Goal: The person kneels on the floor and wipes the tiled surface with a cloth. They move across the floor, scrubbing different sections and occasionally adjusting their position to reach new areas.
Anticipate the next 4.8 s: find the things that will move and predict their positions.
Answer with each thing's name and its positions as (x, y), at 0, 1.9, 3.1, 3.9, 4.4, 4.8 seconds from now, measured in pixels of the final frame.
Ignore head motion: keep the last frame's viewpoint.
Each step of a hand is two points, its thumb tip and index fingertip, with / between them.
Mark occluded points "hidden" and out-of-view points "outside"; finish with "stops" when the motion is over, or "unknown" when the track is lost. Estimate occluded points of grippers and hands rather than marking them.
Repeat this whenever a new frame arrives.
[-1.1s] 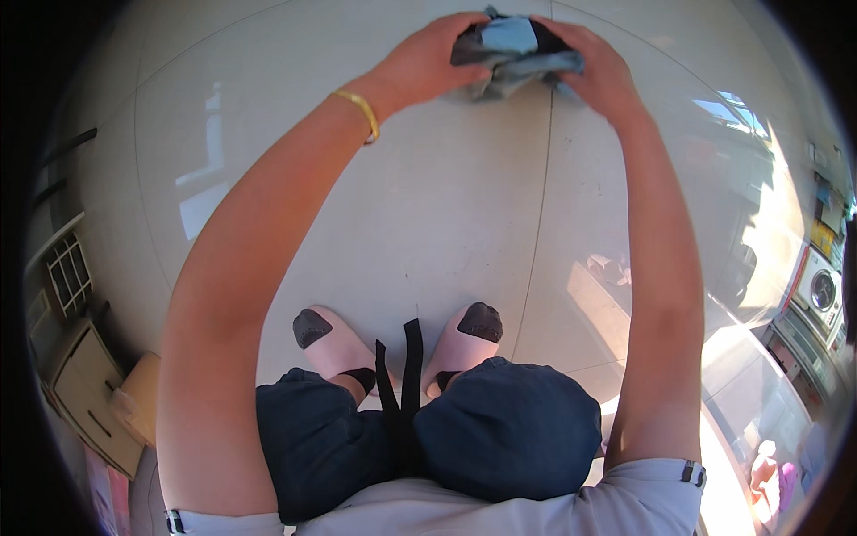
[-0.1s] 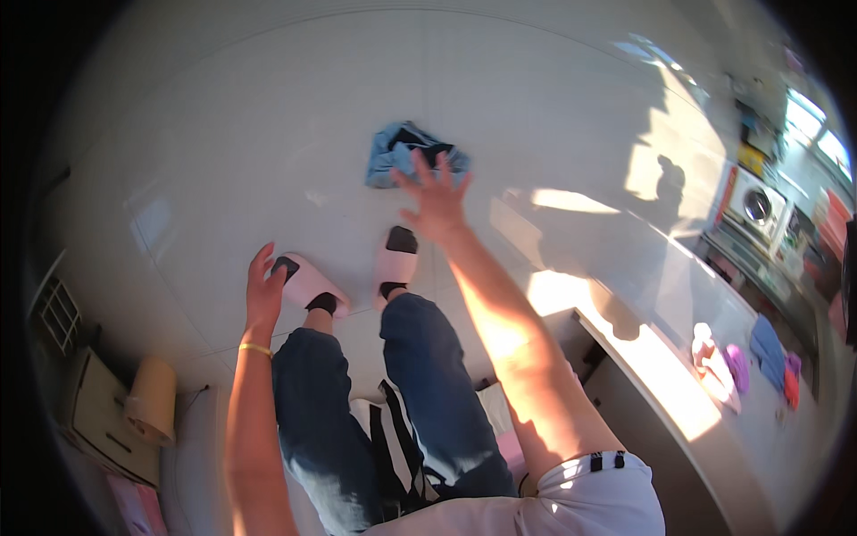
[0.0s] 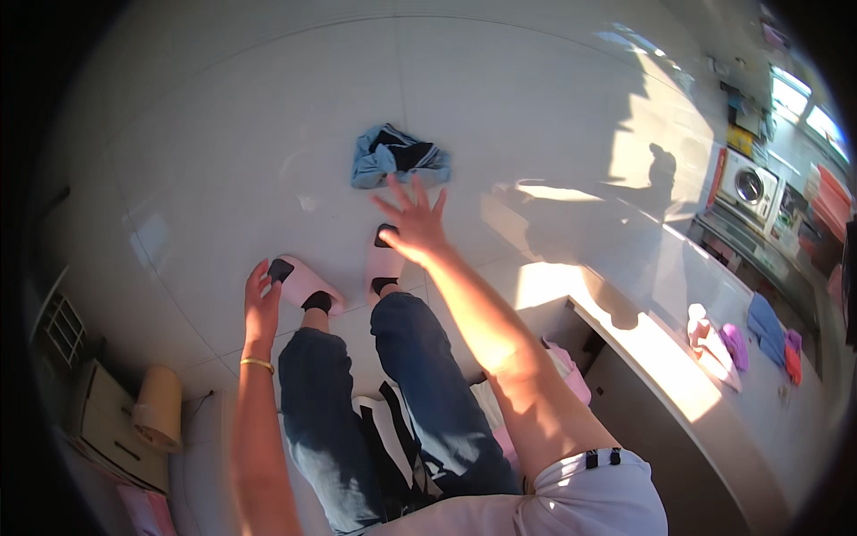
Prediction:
left hand: (277, 285)/(266, 263) (311, 441)/(296, 417) (589, 469)/(591, 439) (571, 466)/(563, 436) (544, 438)/(533, 411) (472, 404)/(465, 382)
right hand: (384, 234)/(374, 198) (537, 392)/(546, 364) (573, 380)/(580, 361) (565, 396)/(569, 381) (588, 385)/(595, 369) (551, 384)/(553, 367)

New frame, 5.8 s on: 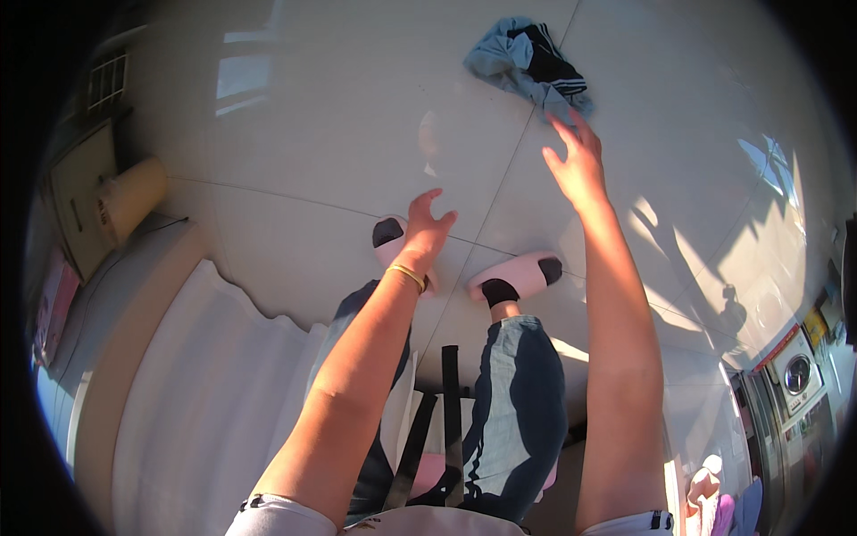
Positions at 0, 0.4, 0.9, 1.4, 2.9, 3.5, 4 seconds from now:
light blue cloth with black trim: (530, 67) (515, 62) (571, 78) (678, 232) (657, 279) (540, 159) (597, 325)
left hand: (456, 214)/(439, 191) (488, 188)/(443, 140) (495, 182)/(432, 138) (490, 171)/(428, 136) (478, 162)/(421, 131) (449, 141)/(419, 128) (461, 132)/(447, 109)
right hand: (552, 151)/(552, 119) (526, 92)/(513, 52) (587, 100)/(597, 66) (694, 235)/(703, 237) (661, 279)/(671, 284) (549, 176)/(568, 155) (603, 336)/(608, 339)

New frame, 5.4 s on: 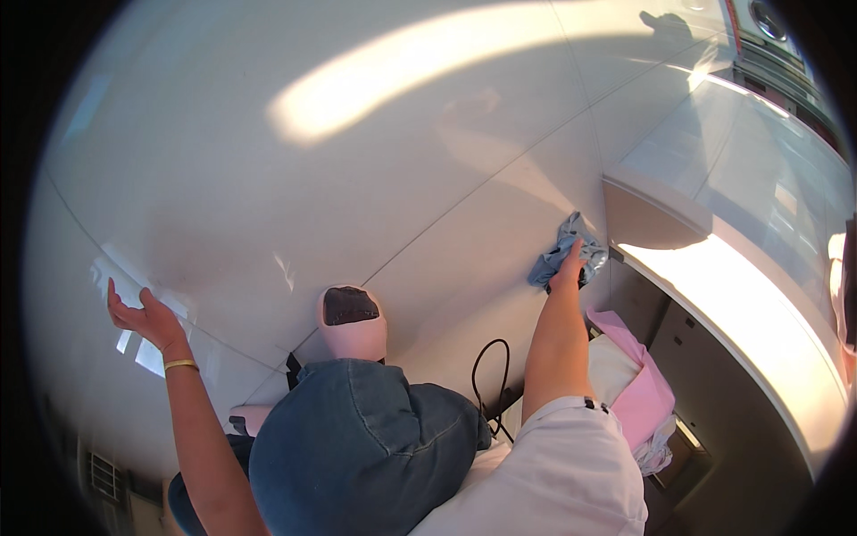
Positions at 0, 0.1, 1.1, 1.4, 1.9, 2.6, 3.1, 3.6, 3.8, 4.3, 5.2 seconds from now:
light blue cloth with black trim: (568, 255) (575, 244) (299, 203) (562, 264) (362, 141) (222, 198) (259, 149) (128, 319) (138, 384) (125, 287) (103, 362)
left hand: (141, 288)/(114, 276) (136, 290)/(110, 278) (121, 295)/(95, 290) (128, 288)/(103, 278) (70, 362)/(52, 365) (194, 437)/(187, 431) (192, 416)/(189, 425) (192, 429)/(189, 435) (195, 427)/(190, 434) (196, 424)/(191, 432) (197, 419)/(191, 425)
right hand: (583, 239)/(588, 258) (583, 219)/(596, 243) (359, 231)/(365, 194) (556, 269)/(576, 263) (349, 214)/(357, 175) (253, 221)/(235, 164) (250, 174)/(262, 118) (149, 339)/(131, 320) (153, 386)/(135, 378) (109, 299)/(110, 257) (117, 364)/(99, 361)

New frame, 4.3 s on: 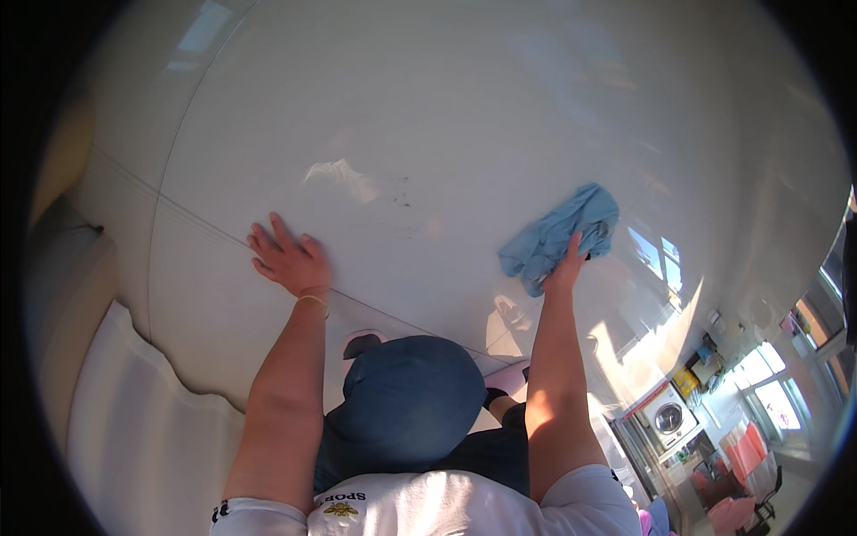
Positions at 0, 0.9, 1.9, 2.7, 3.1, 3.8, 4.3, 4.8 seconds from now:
light blue cloth with black trim: (562, 236) (475, 109) (225, 124) (156, 233) (147, 274) (223, 284) (122, 226) (143, 263)
left hand: (306, 234)/(272, 215) (319, 237)/(285, 214) (213, 320)/(199, 333) (216, 316)/(202, 330) (216, 313)/(202, 325) (189, 307)/(175, 317) (159, 307)/(147, 318) (171, 312)/(159, 322)
right hand: (576, 234)/(583, 228) (461, 136)/(481, 104) (251, 146)/(224, 114) (184, 236)/(154, 236) (168, 269)/(146, 279) (233, 262)/(226, 288) (141, 207)/(124, 228) (148, 238)/(133, 266)

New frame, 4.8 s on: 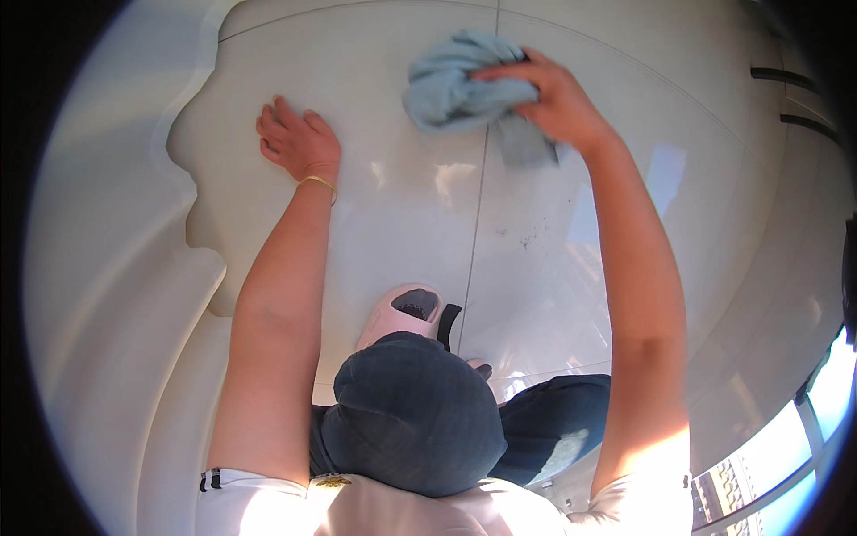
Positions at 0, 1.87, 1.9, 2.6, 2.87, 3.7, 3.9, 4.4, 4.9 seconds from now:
light blue cloth with black trim: (477, 91) (190, 169) (167, 168) (170, 150) (207, 125) (404, 110) (285, 28) (350, 14) (252, 5)
left hand: (308, 113)/(278, 99) (168, 166)/(151, 154) (159, 164)/(142, 154) (159, 136)/(133, 134) (211, 77)/(191, 60) (387, 98)/(370, 51) (268, 18)/outside (354, 16)/outside outside
right hand: (521, 106)/(480, 79) (587, 174)/(607, 158) (588, 175)/(608, 159) (596, 201)/(613, 184) (601, 197)/(620, 184) (502, 168)/(523, 144) (492, 168)/(509, 141) (479, 163)/(492, 135) (481, 151)/(494, 121)

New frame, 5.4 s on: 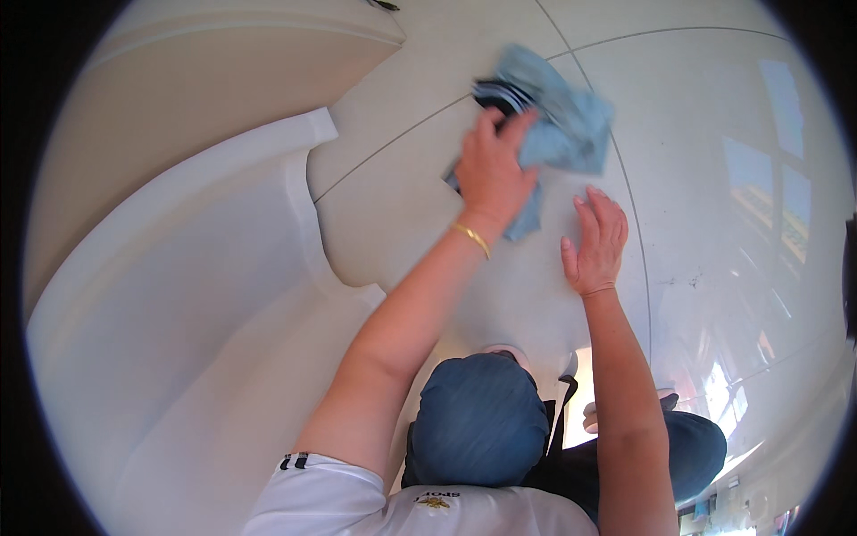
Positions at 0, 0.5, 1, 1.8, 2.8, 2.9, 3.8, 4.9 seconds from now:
light blue cloth with black trim: (538, 127) (358, 224) (520, 135) (740, 312) (647, 281) (643, 303) (751, 339) (672, 293)
left hand: (528, 167)/(531, 117) (349, 229)/(322, 211) (523, 144)/(518, 101) (800, 339)/(836, 236) (493, 246)/(491, 210) (496, 242)/(496, 207) (493, 220)/(504, 187) (578, 286)/(600, 262)
right hand: (565, 235)/(575, 198) (566, 238)/(577, 204) (589, 232)/(612, 196) (787, 307)/(818, 292) (637, 301)/(637, 279) (634, 317)/(633, 303) (733, 336)/(761, 347) (638, 316)/(687, 298)

